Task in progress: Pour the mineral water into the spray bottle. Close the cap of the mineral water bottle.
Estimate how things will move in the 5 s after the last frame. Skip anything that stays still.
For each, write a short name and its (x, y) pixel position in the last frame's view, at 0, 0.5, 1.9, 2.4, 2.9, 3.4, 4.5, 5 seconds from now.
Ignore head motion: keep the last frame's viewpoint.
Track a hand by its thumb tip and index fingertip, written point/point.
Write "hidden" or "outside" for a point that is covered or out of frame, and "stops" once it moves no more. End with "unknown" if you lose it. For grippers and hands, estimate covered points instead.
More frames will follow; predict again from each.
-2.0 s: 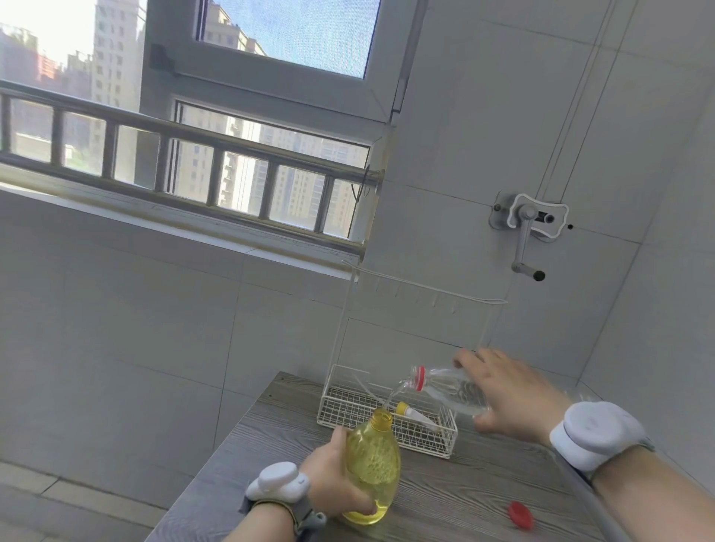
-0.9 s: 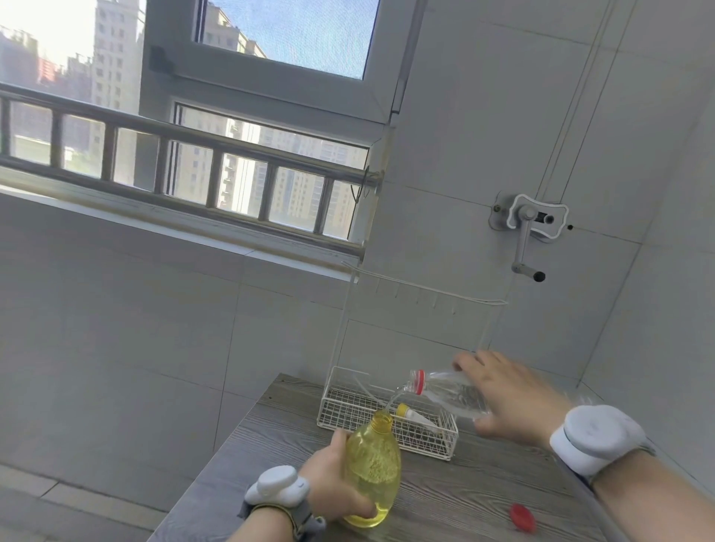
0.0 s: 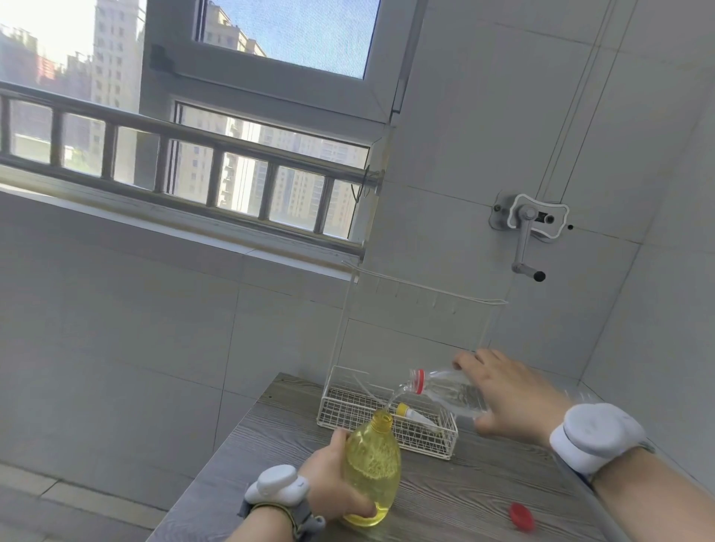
clear plastic water bottle: (489, 397) (491, 396) (491, 396) (491, 396) (490, 395) (476, 413) (482, 436) (513, 421)
left hand: (376, 502)/(360, 438) (377, 502)/(360, 438) (376, 506)/(361, 442) (378, 505)/(361, 444) (378, 505)/(361, 445) (377, 507)/(361, 444) (379, 512)/(357, 439) (414, 457)/(418, 425)
right hand: (465, 407)/(449, 361) (466, 406)/(448, 359) (464, 410)/(448, 360) (463, 406)/(448, 358) (466, 405)/(447, 360) (457, 421)/(438, 380) (453, 418)/(480, 379) (495, 411)/(527, 379)

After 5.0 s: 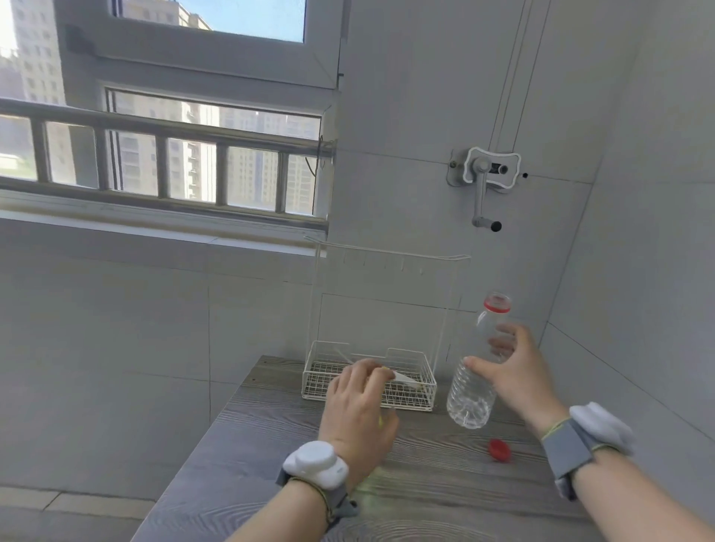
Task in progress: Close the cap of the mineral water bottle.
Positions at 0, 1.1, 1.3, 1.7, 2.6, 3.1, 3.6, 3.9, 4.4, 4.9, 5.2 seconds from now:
clear plastic water bottle: (480, 367) (514, 377) (511, 377) (504, 382) (459, 405) stops
red bottle cap: (499, 450) (499, 450) (505, 449) (489, 412) (450, 321) (473, 327) stops
left hand: (392, 412)/(393, 382) (495, 455)/(480, 431) (510, 460)/(493, 428) (486, 436)/(480, 428) (464, 321)/(462, 315) (484, 338)/(480, 319) (474, 333)/(488, 321) (497, 341)/(492, 323) (484, 337)/(480, 321) (490, 338)/(480, 325) (476, 344)/(482, 329)
right hand: (463, 359)/(492, 326) (497, 367)/(525, 341) (493, 367)/(522, 343) (486, 371)/(513, 346) (439, 391)/(462, 362) (439, 397)/(461, 367) stops

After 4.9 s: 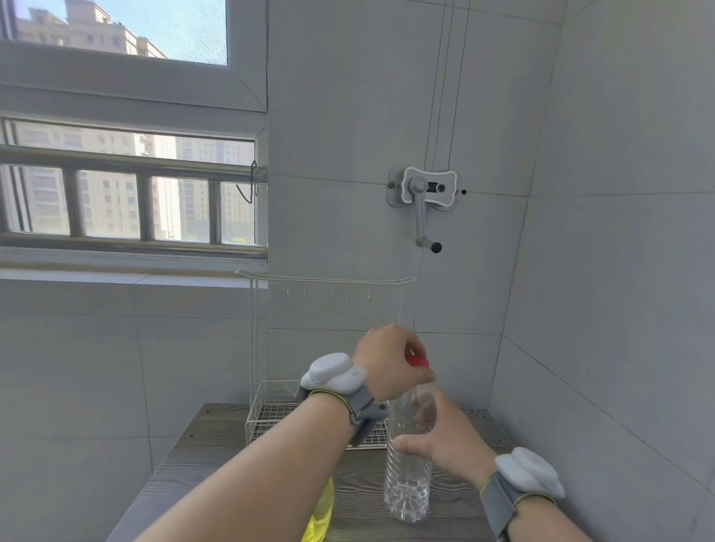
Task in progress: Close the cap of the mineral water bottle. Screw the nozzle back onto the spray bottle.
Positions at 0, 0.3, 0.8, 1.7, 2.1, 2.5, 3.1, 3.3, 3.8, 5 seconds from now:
clear plastic water bottle: (410, 445) (410, 445) (410, 447) (409, 451) (409, 456) (408, 456) (432, 399) (430, 397) (417, 392) (417, 392)
red bottle cap: (417, 361) (416, 365) (416, 363) (416, 370) (418, 369) (420, 367) (447, 334) (444, 336) (434, 335) (434, 335)
yellow spray bottle: (315, 504) (315, 504) (315, 504) (315, 504) (315, 504) (286, 512) (302, 466) (301, 463) (298, 462) (295, 457)
white and yellow spray nozzle: (349, 413) (349, 413) (349, 413) (349, 413) (349, 413) (349, 413) (349, 413) (349, 413) (349, 413) (353, 385)
left hand: (435, 370)/(426, 354) (421, 378)/(427, 359) (436, 374)/(417, 365) (421, 381)/(429, 339) (337, 398)/(313, 350) (324, 513)/(293, 435) (324, 479)/(307, 419) (334, 472)/(310, 421) stops
right hand: (389, 444)/(409, 404) (387, 444)/(405, 401) (389, 445)/(407, 403) (388, 450)/(409, 408) (387, 445)/(427, 394) (390, 448)/(429, 407) (420, 393)/(453, 372) (420, 392)/(451, 372) (422, 383)/(427, 380) (365, 392)/(354, 366)

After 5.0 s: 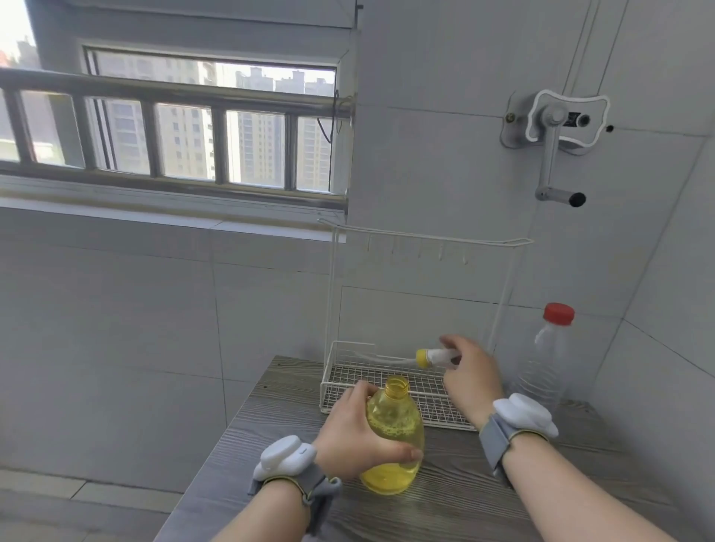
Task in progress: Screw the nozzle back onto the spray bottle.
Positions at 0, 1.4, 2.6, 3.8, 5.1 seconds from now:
white and yellow spray nozzle: (438, 358) (414, 316) (405, 366) (406, 371) (414, 369)
left hand: (420, 453)/(388, 396) (413, 464)/(384, 391) (409, 465)/(379, 392) (410, 468)/(381, 393) (409, 478)/(389, 404)
right hand: (454, 368)/(440, 338) (416, 283)/(398, 285) (391, 388)/(378, 330) (383, 391)/(385, 369) (401, 316)/(414, 348)

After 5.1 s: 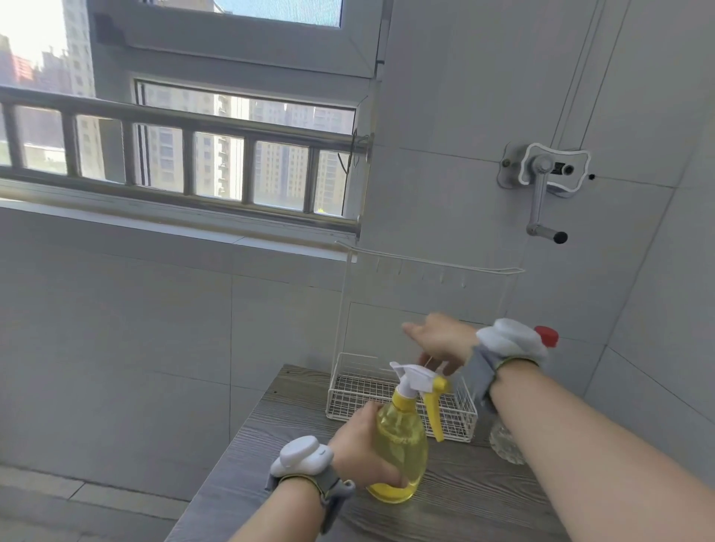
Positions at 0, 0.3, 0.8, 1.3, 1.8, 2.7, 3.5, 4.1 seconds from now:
left hand: (407, 477)/(391, 411) (407, 477)/(391, 410) (407, 480)/(391, 413) (407, 481)/(391, 412) (409, 488)/(394, 410) (367, 387)/(378, 369) (405, 382)/(437, 370) (416, 378)/(417, 366)
right hand: (405, 330)/(415, 359) (413, 393)/(395, 391) (395, 415)/(396, 392) (398, 411)/(393, 392) (394, 411)/(399, 394) (388, 440)/(397, 399) (379, 471)/(396, 415) (373, 458)/(403, 422)

